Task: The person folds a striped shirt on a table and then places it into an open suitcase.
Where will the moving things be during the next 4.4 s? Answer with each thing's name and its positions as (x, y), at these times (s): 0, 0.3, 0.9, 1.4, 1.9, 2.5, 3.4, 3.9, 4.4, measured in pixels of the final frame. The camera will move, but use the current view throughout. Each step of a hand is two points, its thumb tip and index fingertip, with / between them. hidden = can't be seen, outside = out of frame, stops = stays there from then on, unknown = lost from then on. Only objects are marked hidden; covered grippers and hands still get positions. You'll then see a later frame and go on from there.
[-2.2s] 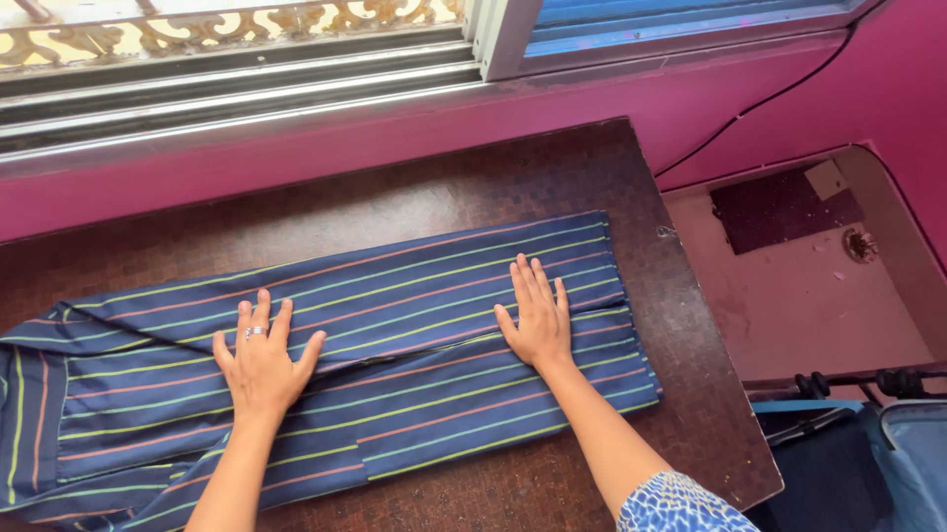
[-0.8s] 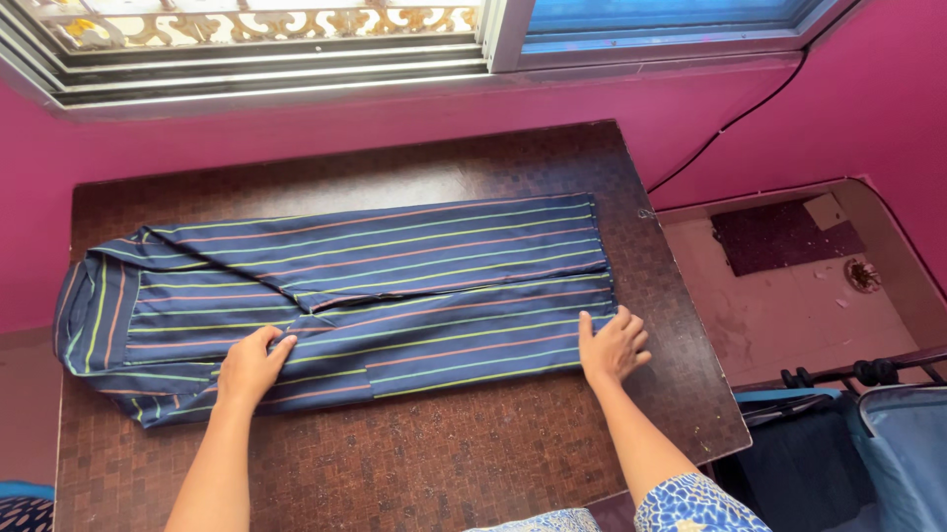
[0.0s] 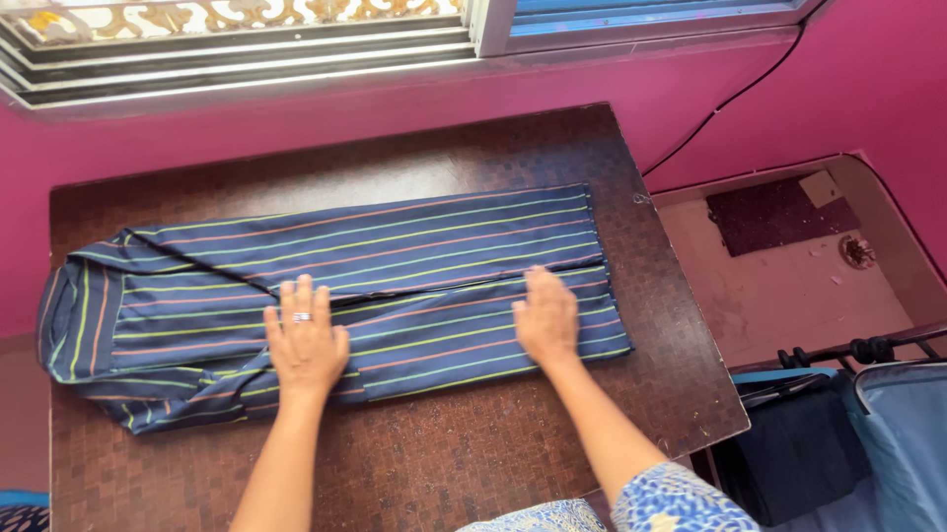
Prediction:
navy striped shirt: (337, 306) (337, 306) (337, 306) (333, 308) (334, 308) (343, 306) (293, 300) stops
left hand: (338, 327)/(319, 289) (377, 332)/(354, 293) (379, 333)/(356, 292) (376, 334)/(352, 293) (377, 332)/(353, 292) (392, 296)/(365, 275) (434, 272)/(425, 263) (426, 287)/(407, 273) (427, 306)/(398, 266)
right hand: (519, 303)/(533, 270) (496, 315)/(503, 277) (567, 276)/(598, 250) (569, 263)/(594, 269) (579, 250)/(581, 257) (586, 241)/(596, 240) (453, 266)/(456, 255) (506, 308)/(515, 284) (498, 326)/(525, 297)

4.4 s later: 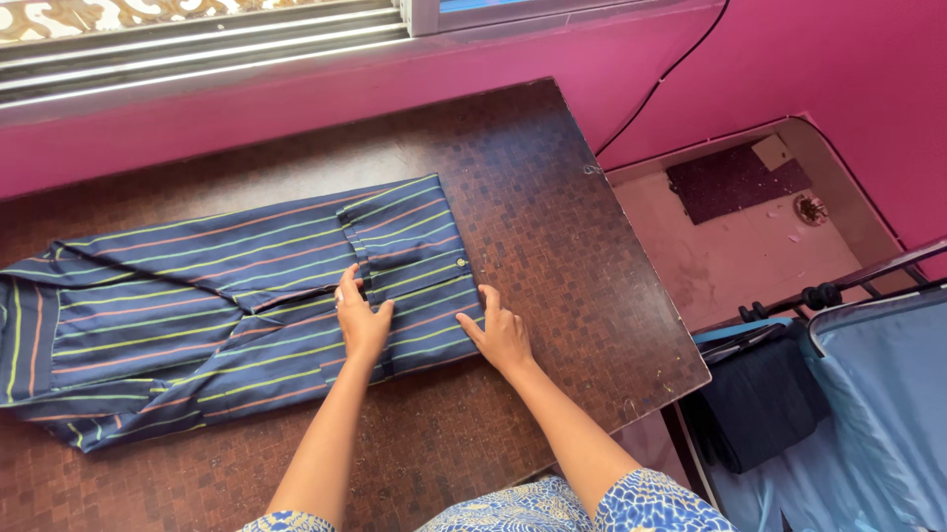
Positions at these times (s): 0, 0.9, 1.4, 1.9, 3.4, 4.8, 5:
left hand: (387, 301)/(353, 263) (391, 342)/(352, 314) (387, 334)/(368, 325) (384, 341)/(370, 334) (416, 322)/(391, 284) stops
right hand: (460, 315)/(485, 284) (478, 343)/(486, 340) (445, 225)/(441, 215) (428, 206)/(431, 204) (383, 259)/(377, 220) (449, 257)/(473, 224) (452, 285)/(470, 257)

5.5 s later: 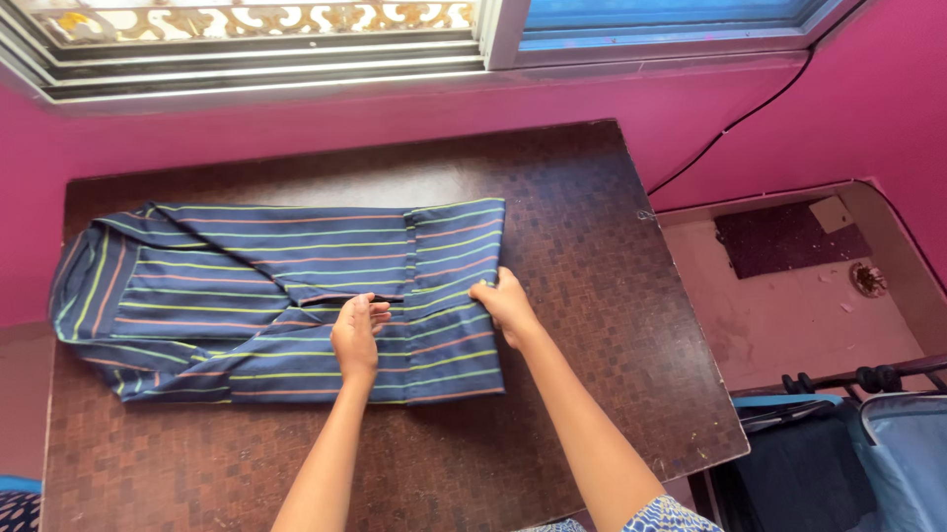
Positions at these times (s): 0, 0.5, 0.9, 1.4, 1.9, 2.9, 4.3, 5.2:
navy striped shirt: (281, 303) (247, 300) (248, 312) (323, 308) (340, 318) (328, 333) (330, 340) (345, 335)
left hand: (361, 297)/(371, 293) (315, 313)/(336, 316) (321, 378)/(310, 363) (296, 378)/(272, 365) (276, 378)/(254, 384) (270, 437)/(227, 412) (265, 473)/(286, 437) (262, 403)/(266, 392)
right hand: (473, 291)/(479, 280) (332, 290)/(369, 261) (374, 307)/(375, 278) (379, 366)/(417, 337) (435, 328)/(450, 316) (448, 365)/(461, 333) (464, 409)/(433, 382) (453, 353)/(458, 341)

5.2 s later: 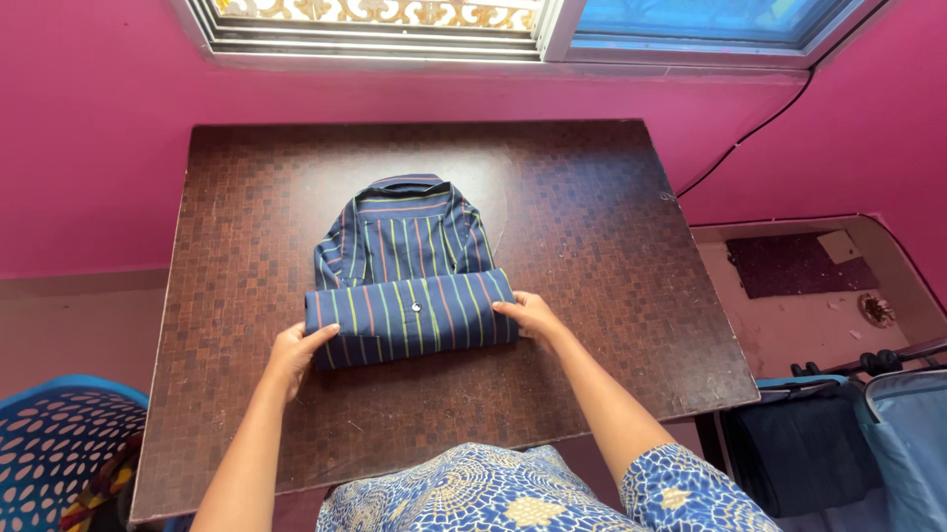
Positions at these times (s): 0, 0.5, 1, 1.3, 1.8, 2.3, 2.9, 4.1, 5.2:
navy striped shirt: (407, 278) (405, 284) (403, 286) (403, 286) (405, 282) (415, 347) (412, 346) (399, 339) (387, 264)
left hand: (334, 325)/(333, 321) (334, 334)/(319, 347) (379, 342)/(356, 306) (385, 391)/(374, 325) (343, 368)/(358, 334) (323, 344)/(335, 340) (328, 322)/(318, 305) (314, 323)/(286, 329) (394, 313)/(373, 273)
right hand: (495, 306)/(497, 300) (492, 312)/(506, 300) (449, 315)/(460, 274) (455, 341)/(466, 299) (509, 345)/(490, 305) (520, 312)/(526, 310) (484, 307)/(491, 304) (479, 310)/(486, 300) (417, 304)/(420, 264)

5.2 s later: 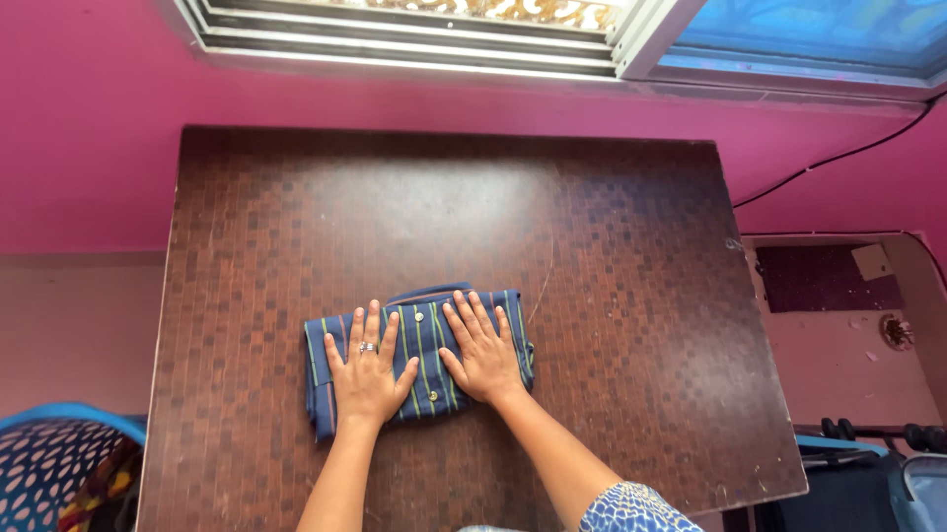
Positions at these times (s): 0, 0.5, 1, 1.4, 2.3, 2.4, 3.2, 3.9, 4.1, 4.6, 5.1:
navy striped shirt: (419, 358) (419, 358) (419, 358) (419, 358) (419, 358) (419, 358) (423, 319) (432, 391) (422, 378) (416, 305) (445, 328)
left hand: (416, 358)/(394, 311) (413, 328)/(390, 281) (417, 327)/(390, 277) (389, 357)/(355, 302) (429, 342)/(414, 285) (429, 342)/(414, 285) (385, 343)/(388, 322) (373, 346)/(378, 326) (342, 347)/(344, 329) (401, 361)/(396, 361) (474, 398)/(465, 393)
right hand: (442, 350)/(449, 303) (441, 317)/(448, 269) (479, 315)/(508, 265) (479, 314)/(507, 264) (426, 318)/(423, 278) (426, 320)/(423, 279) (479, 334)/(467, 318) (488, 311)/(481, 296) (505, 302)/(517, 277) (488, 310)/(509, 297) (508, 335)/(517, 327)

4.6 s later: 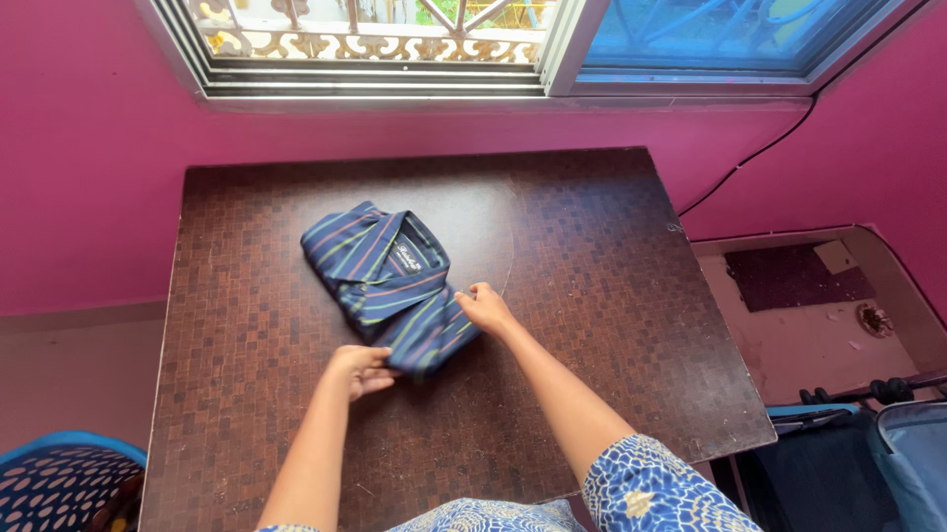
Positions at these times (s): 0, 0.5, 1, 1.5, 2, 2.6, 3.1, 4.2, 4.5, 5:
navy striped shirt: (389, 287) (414, 300) (434, 304) (438, 317) (439, 311) (454, 290) stops
left hand: (383, 346)/(380, 351) (446, 363)/(439, 363) (372, 307)/(352, 289) (375, 313)/(367, 296) (379, 312)/(372, 288) (422, 335)/(419, 298) (452, 322)/(449, 302) (450, 309)/(440, 292) (438, 331)/(437, 287) (441, 342)/(439, 287)
right hand: (453, 290)/(472, 282) (474, 312)/(483, 307) (497, 304)/(504, 294) (505, 299)/(507, 293) (500, 297)/(508, 294) (480, 303)/(484, 275) (462, 342)/(489, 286) (452, 327)/(491, 284) (472, 343)/(490, 290) (478, 349)/(491, 290)

